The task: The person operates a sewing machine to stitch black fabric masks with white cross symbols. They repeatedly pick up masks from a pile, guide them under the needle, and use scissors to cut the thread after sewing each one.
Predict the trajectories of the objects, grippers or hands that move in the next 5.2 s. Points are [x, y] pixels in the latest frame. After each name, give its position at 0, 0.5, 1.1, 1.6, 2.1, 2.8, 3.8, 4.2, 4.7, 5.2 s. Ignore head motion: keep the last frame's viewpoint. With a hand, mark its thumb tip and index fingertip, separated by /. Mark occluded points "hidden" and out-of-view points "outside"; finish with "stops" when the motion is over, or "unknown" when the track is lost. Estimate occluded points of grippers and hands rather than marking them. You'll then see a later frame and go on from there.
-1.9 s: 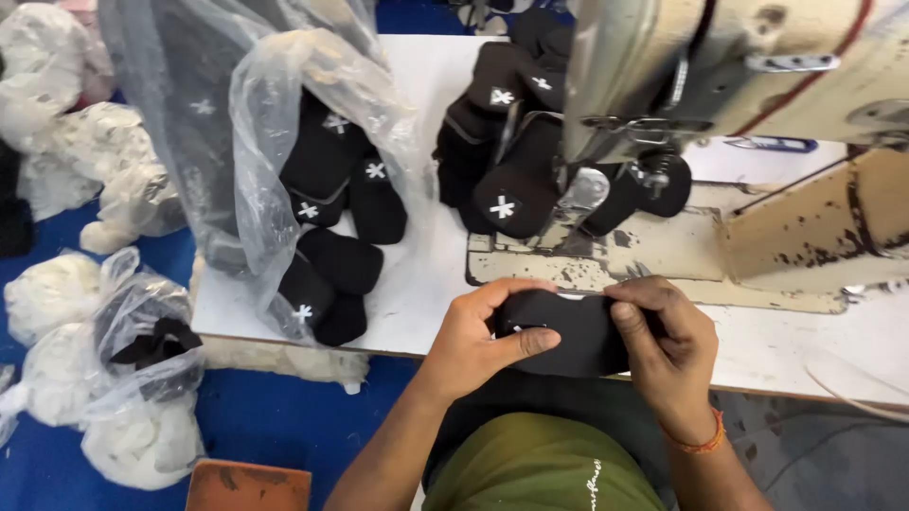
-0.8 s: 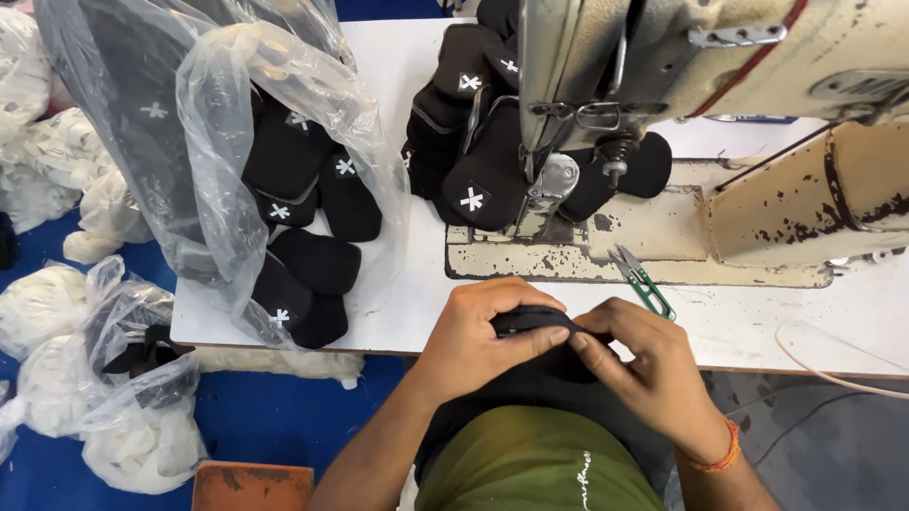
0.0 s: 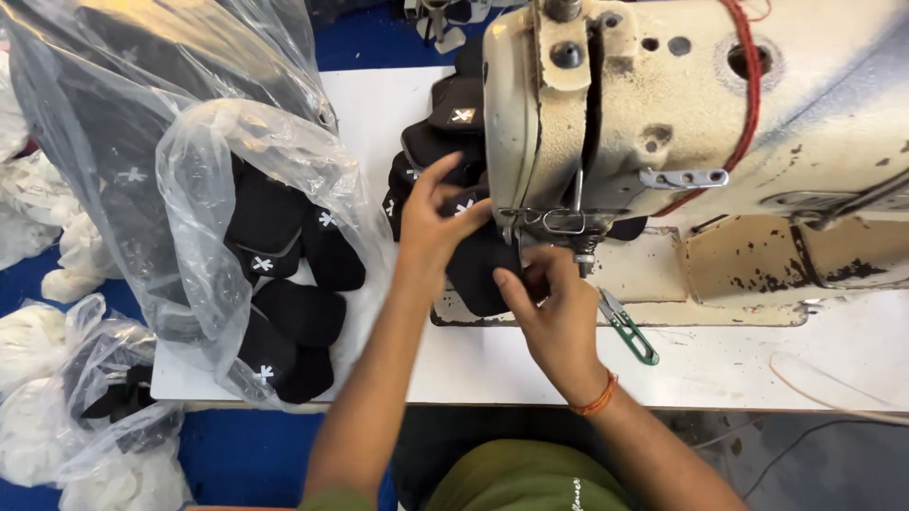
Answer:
black fabric mask with white cross: [483, 258] [476, 246] [480, 245] [474, 247] [469, 234] [480, 211] [454, 248] [453, 251] [441, 242] [473, 304]
left hand: [499, 209]/[482, 172] [492, 275]/[489, 277] [501, 288]/[498, 295] [500, 290]/[494, 296] [499, 277]/[491, 287] [491, 239]/[492, 243] [507, 267]/[510, 273] [505, 250]/[510, 261] [444, 254]/[446, 259] [488, 358]/[486, 349]
right hand: [501, 272]/[520, 273] [521, 302]/[514, 284] [536, 292]/[524, 298] [661, 299]/[673, 285] unknown

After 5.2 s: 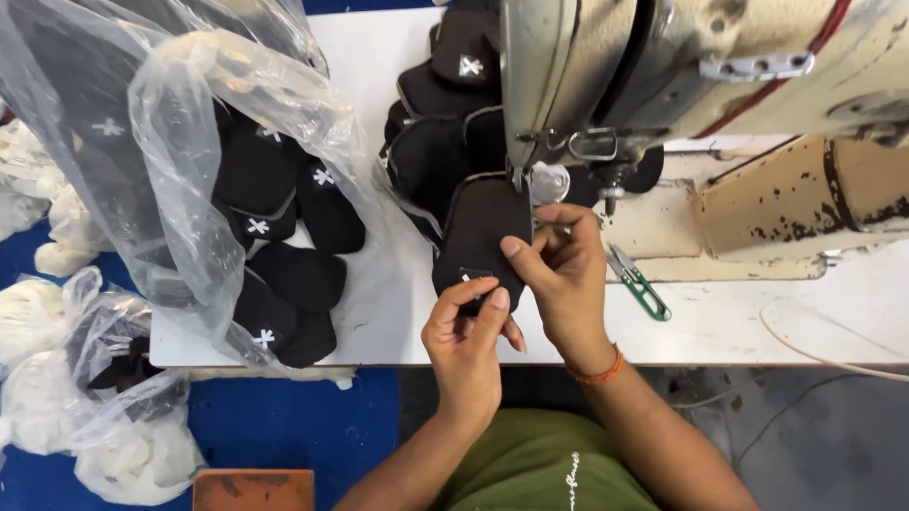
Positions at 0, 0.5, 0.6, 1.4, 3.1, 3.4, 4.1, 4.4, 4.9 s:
black fabric mask with white cross: [483, 244] [487, 240] [486, 243] [479, 234] [491, 181] stops
black fabric mask with white cross: [298, 277] [298, 277] [298, 277] [298, 277] hidden hidden hidden [489, 246] [546, 327]
right hand: [515, 241]/[541, 216] [520, 241]/[535, 207] [519, 244]/[532, 208] [517, 235]/[519, 229] [524, 333]/[536, 330] [531, 326]/[538, 319] [540, 330]/[549, 328] [545, 303]/[516, 285] [562, 320]/[560, 292]

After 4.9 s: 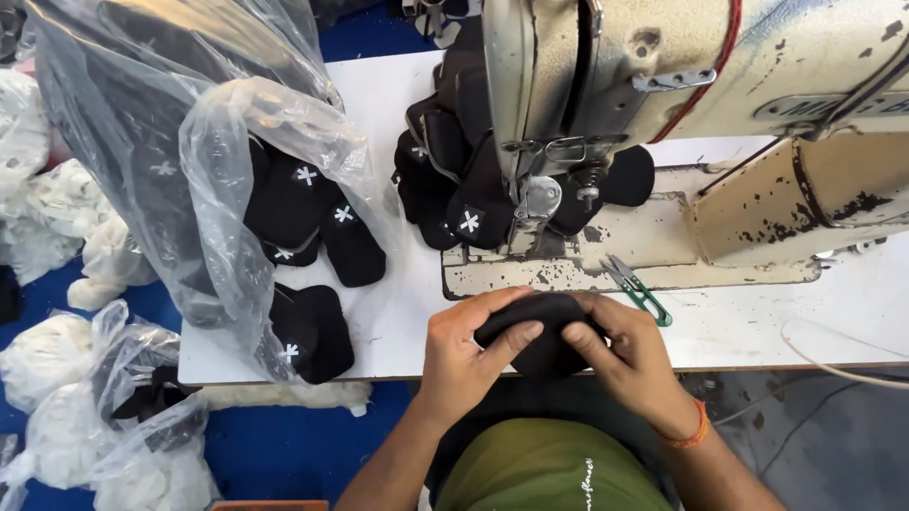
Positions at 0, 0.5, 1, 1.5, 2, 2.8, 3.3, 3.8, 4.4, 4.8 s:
black fabric mask with white cross: [540, 334] [574, 364] [563, 338] [522, 268] [490, 230] [482, 214] [484, 201] [480, 202] [480, 197] [490, 171]
left hand: [537, 332]/[522, 285] [570, 364]/[560, 324] [578, 329]/[566, 301] [523, 234]/[520, 218] [493, 202]/[481, 178] [513, 243]/[501, 225] [513, 239]/[509, 251] [513, 242]/[510, 255] [515, 239]/[510, 250] [512, 211]/[507, 199]
right hand: [562, 332]/[560, 306] [580, 316]/[552, 334] [597, 334]/[596, 314] [547, 251]/[555, 245] [513, 256]/[543, 247] [833, 226]/outside [554, 265]/[547, 254] [534, 267]/[527, 271] [532, 249]/[528, 256] [540, 219]/[542, 237]

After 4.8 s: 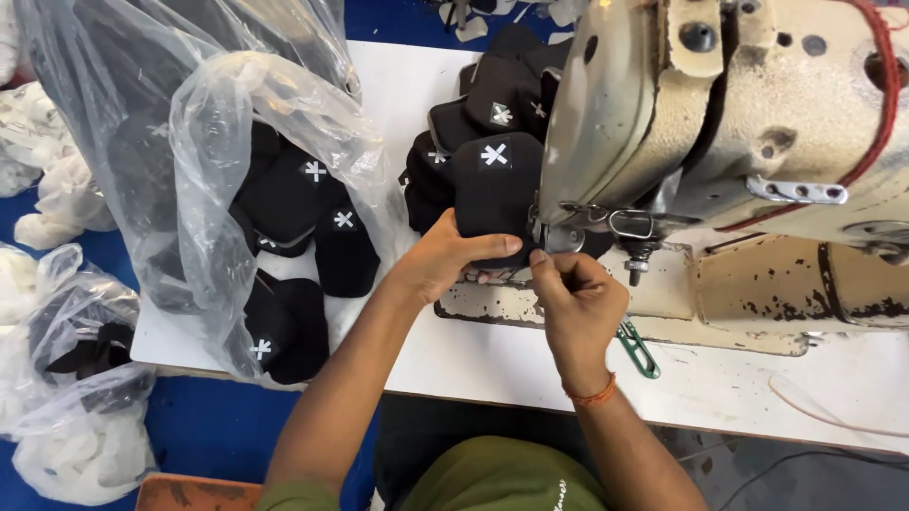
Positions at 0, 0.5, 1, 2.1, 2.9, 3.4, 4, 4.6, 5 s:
black fabric mask with white cross: [498, 196] [470, 244] [468, 239] [451, 209] [489, 298] [479, 277] [489, 258] [479, 229] [470, 224]
left hand: [514, 240]/[509, 225] [516, 254]/[519, 271] [523, 254]/[520, 273] [452, 214]/[444, 196] [496, 215]/[495, 208] [509, 197]/[507, 207] [517, 351]/[518, 347] [494, 265]/[490, 273] [475, 244]/[477, 237]
right hand: [540, 253]/[538, 272] [536, 277]/[527, 277] [535, 274]/[529, 285] [522, 270]/[529, 291] [501, 287]/[512, 264] [493, 310]/[507, 273] [515, 253]/[521, 280] [856, 300]/[858, 290] [815, 298]/[908, 300]

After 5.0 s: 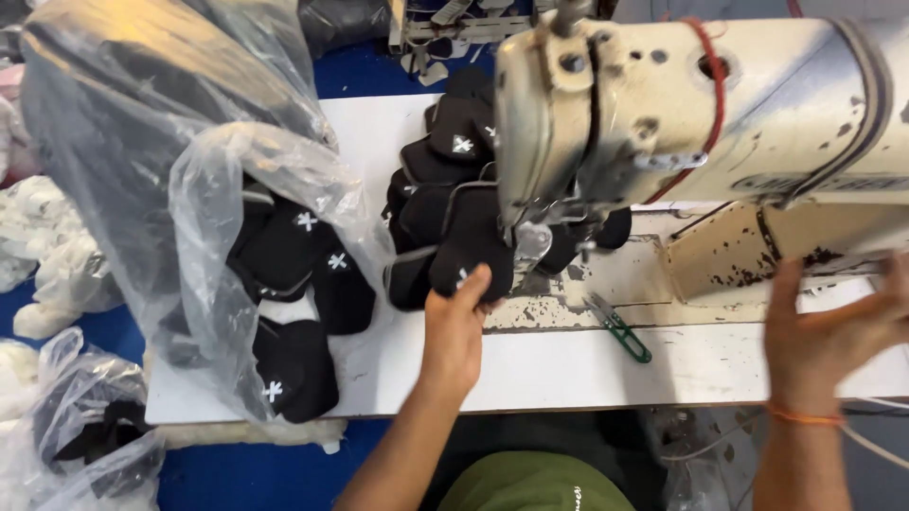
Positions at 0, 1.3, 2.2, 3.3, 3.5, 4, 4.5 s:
black fabric mask with white cross: [303, 368] [285, 381] [345, 299] [510, 343] [500, 301] [478, 270] [472, 267]
left hand: [480, 263]/[480, 257] [331, 358]/[306, 330] [353, 336]/[342, 309] [516, 316]/[512, 305] [501, 258]/[499, 257] [482, 249]/[465, 228] [497, 286]/[487, 265]
right hand: [800, 277]/[881, 268] [515, 384]/[517, 376] [506, 389]/[501, 377] [528, 329]/[536, 322] [514, 286]/[535, 289] [498, 294]/[524, 295] [766, 273]/[774, 277]

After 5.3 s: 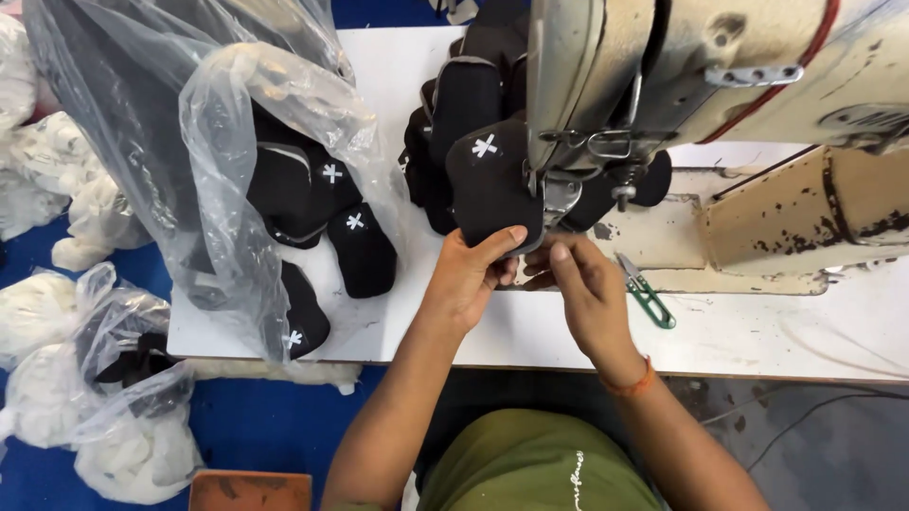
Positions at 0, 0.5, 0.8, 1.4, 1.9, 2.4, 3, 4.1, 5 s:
black fabric mask with white cross: [494, 190] [495, 173] [478, 162] [471, 203] [467, 188] [465, 199] [479, 229] [490, 171] [495, 196]
black fabric mask with white cross: [298, 314] [298, 314] [298, 314] [298, 314] [298, 314] [298, 314] [298, 314] [298, 314] [445, 316]
left hand: [518, 229]/[513, 234] [514, 218]/[512, 223] [507, 205]/[505, 208] [519, 215]/[521, 223] [508, 194]/[515, 205] [449, 222]/[445, 243] [497, 272]/[498, 293] [490, 180]/[489, 156] [446, 329]/[423, 313]
right hand: [554, 249]/[538, 246] [534, 228]/[536, 242] [545, 215]/[546, 240] [532, 233]/[528, 244] [527, 265]/[527, 271] [526, 309]/[527, 300] [527, 226]/[531, 243] [865, 212]/[859, 235] [494, 330]/[497, 293]

